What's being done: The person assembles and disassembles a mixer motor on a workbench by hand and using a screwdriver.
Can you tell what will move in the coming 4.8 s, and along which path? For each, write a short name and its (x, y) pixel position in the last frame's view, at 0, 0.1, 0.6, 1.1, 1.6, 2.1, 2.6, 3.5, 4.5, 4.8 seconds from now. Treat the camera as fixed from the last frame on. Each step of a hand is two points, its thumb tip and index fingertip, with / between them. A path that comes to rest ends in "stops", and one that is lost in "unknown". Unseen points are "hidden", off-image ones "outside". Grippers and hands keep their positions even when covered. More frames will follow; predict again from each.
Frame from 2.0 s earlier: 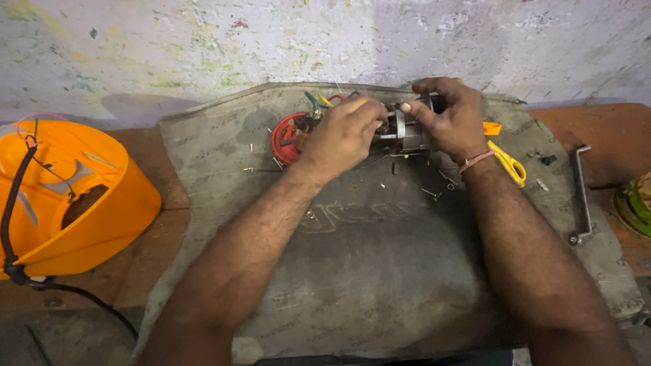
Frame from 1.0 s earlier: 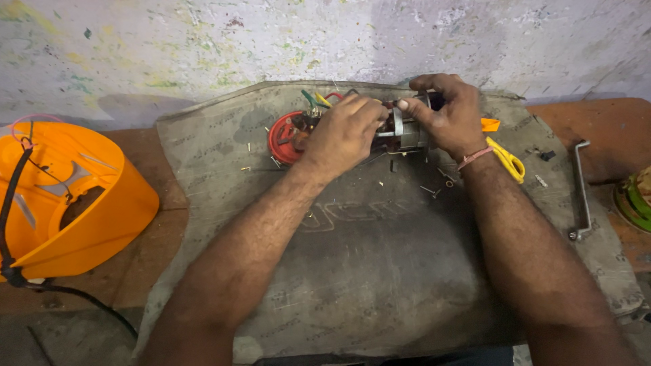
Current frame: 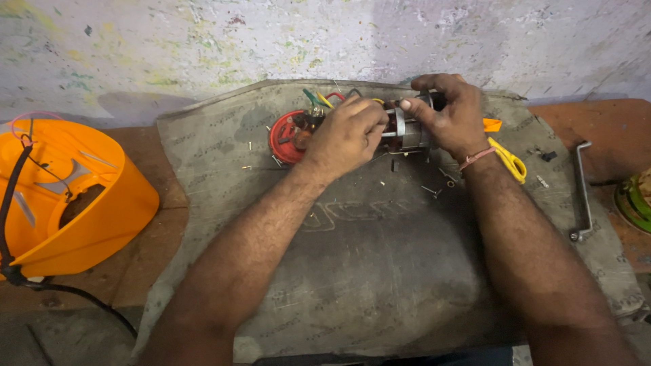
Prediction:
silver mixer motor: (407, 126) (407, 126) (407, 127) (407, 133) (411, 132) (413, 122) (413, 125) (417, 135) (404, 147) (404, 147)
small carbon brush with spring: hidden hidden hidden hidden hidden hidden hidden (486, 137) (403, 126) (400, 123)
left hand: (381, 128)/(380, 122) (379, 126)/(381, 120) (366, 131)/(387, 104) (382, 158)/(379, 112) (393, 157)/(385, 126) (392, 135)/(380, 106) (392, 138)/(378, 107) (393, 163)/(397, 125) (397, 138)/(394, 120) (392, 130)/(386, 124)
right hand: (403, 104)/(416, 86) (404, 104)/(416, 85) (403, 105)/(417, 86) (407, 132)/(433, 89) (418, 130)/(427, 85) (461, 158)/(457, 147) (455, 170)/(448, 159) (493, 142)/(494, 135) (408, 132)/(409, 120) (410, 131)/(412, 117)

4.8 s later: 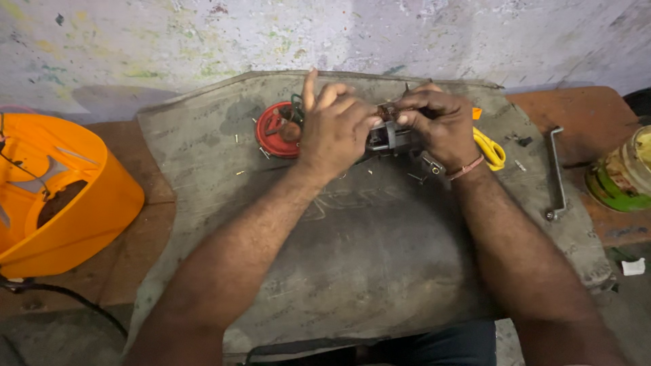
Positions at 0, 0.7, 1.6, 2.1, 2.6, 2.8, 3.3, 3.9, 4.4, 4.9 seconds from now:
left hand: (379, 118)/(373, 112) (364, 114)/(361, 111) (375, 113)/(378, 100) (373, 107)/(378, 93) (369, 122)/(372, 112) (371, 135)/(373, 126) (370, 142)/(371, 135) (373, 139)/(382, 128) (377, 134)/(375, 123) (374, 142)/(376, 133)
right hand: (397, 118)/(399, 104) (406, 106)/(407, 100) (392, 117)/(394, 107) (383, 127)/(388, 105) (385, 158)/(379, 121) (382, 155)/(380, 122) (382, 153)/(381, 118) stops

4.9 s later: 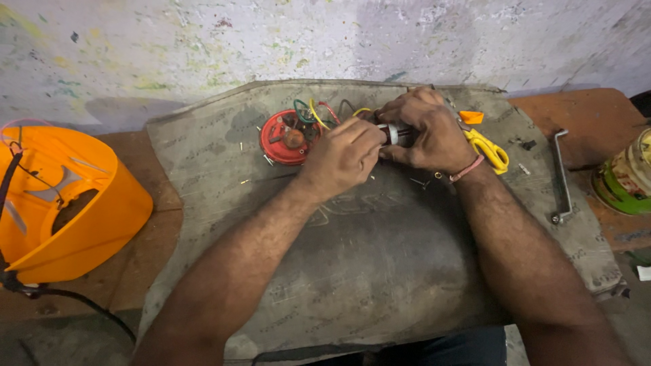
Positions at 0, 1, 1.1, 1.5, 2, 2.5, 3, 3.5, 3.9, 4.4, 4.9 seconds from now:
right hand: (386, 154)/(385, 121) (387, 150)/(383, 119) (386, 149)/(385, 117) (386, 153)/(386, 119) (384, 150)/(384, 118) (387, 152)/(386, 120) (387, 141)/(385, 120) (383, 143)/(383, 122) (385, 138)/(389, 128) (385, 137)/(388, 126) (383, 145)/(386, 129)

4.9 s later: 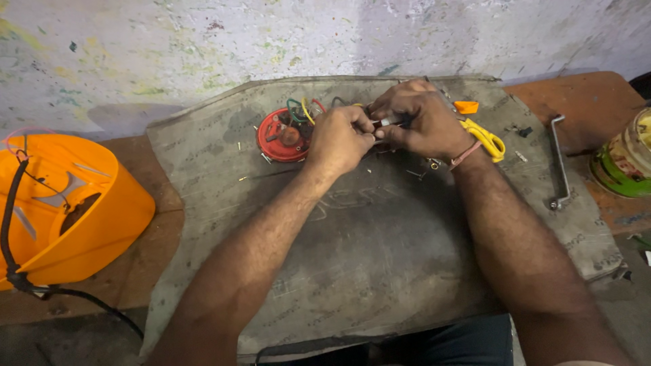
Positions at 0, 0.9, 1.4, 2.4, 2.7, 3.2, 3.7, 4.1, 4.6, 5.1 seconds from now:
left hand: (372, 135)/(367, 130) (373, 133)/(368, 132) (373, 137)/(368, 131) (370, 139)/(370, 127) (371, 137)/(372, 128) (371, 134)/(372, 124) (370, 132)/(371, 123) (369, 134)/(370, 123) (369, 136)/(370, 116) (369, 137)/(369, 116)

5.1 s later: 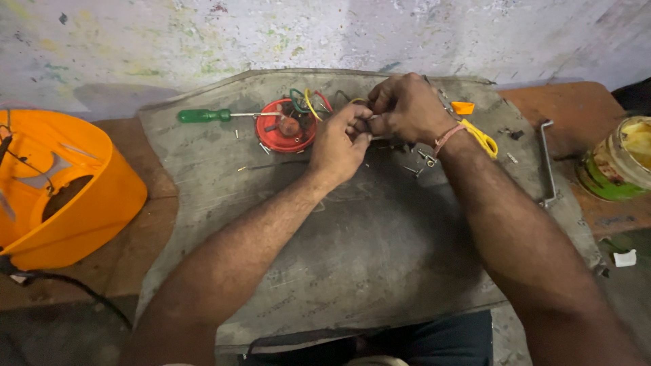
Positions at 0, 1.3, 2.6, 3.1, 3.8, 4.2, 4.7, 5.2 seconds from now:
silver mixer motor: (384, 120) (387, 117) (387, 120) (395, 120) stops
left hand: (368, 135)/(369, 114) (371, 134)/(370, 114) (367, 133)/(367, 108) (368, 138)/(369, 109) (365, 138)/(371, 127) (367, 137)/(377, 130) (366, 137)/(374, 131) (363, 138)/(381, 132)
right hand: (375, 127)/(381, 116) (375, 129)/(383, 116) (374, 129)/(378, 108) (411, 85)/(412, 92) stops

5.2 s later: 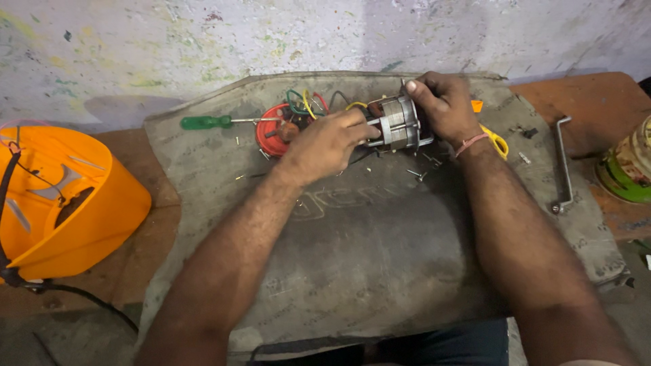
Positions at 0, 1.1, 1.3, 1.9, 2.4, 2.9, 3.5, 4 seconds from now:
green-handled screwdriver: (226, 122) (226, 122) (226, 122) (226, 122) (226, 122) (226, 122) (295, 121) (387, 120)
left hand: (359, 140)/(377, 133) (369, 144)/(376, 137) (366, 143)/(376, 137) (369, 148)/(378, 137) (351, 124)/(357, 103) (338, 107)/(343, 90) (237, 118)/(242, 114) (373, 111)/(365, 103)
right hand: (410, 85)/(410, 94) (409, 88)/(410, 95) (409, 88)/(408, 94) (410, 88)/(409, 96) (411, 102)/(413, 86) (421, 109)/(421, 96) (448, 67)/(434, 76) (445, 89)/(436, 74)

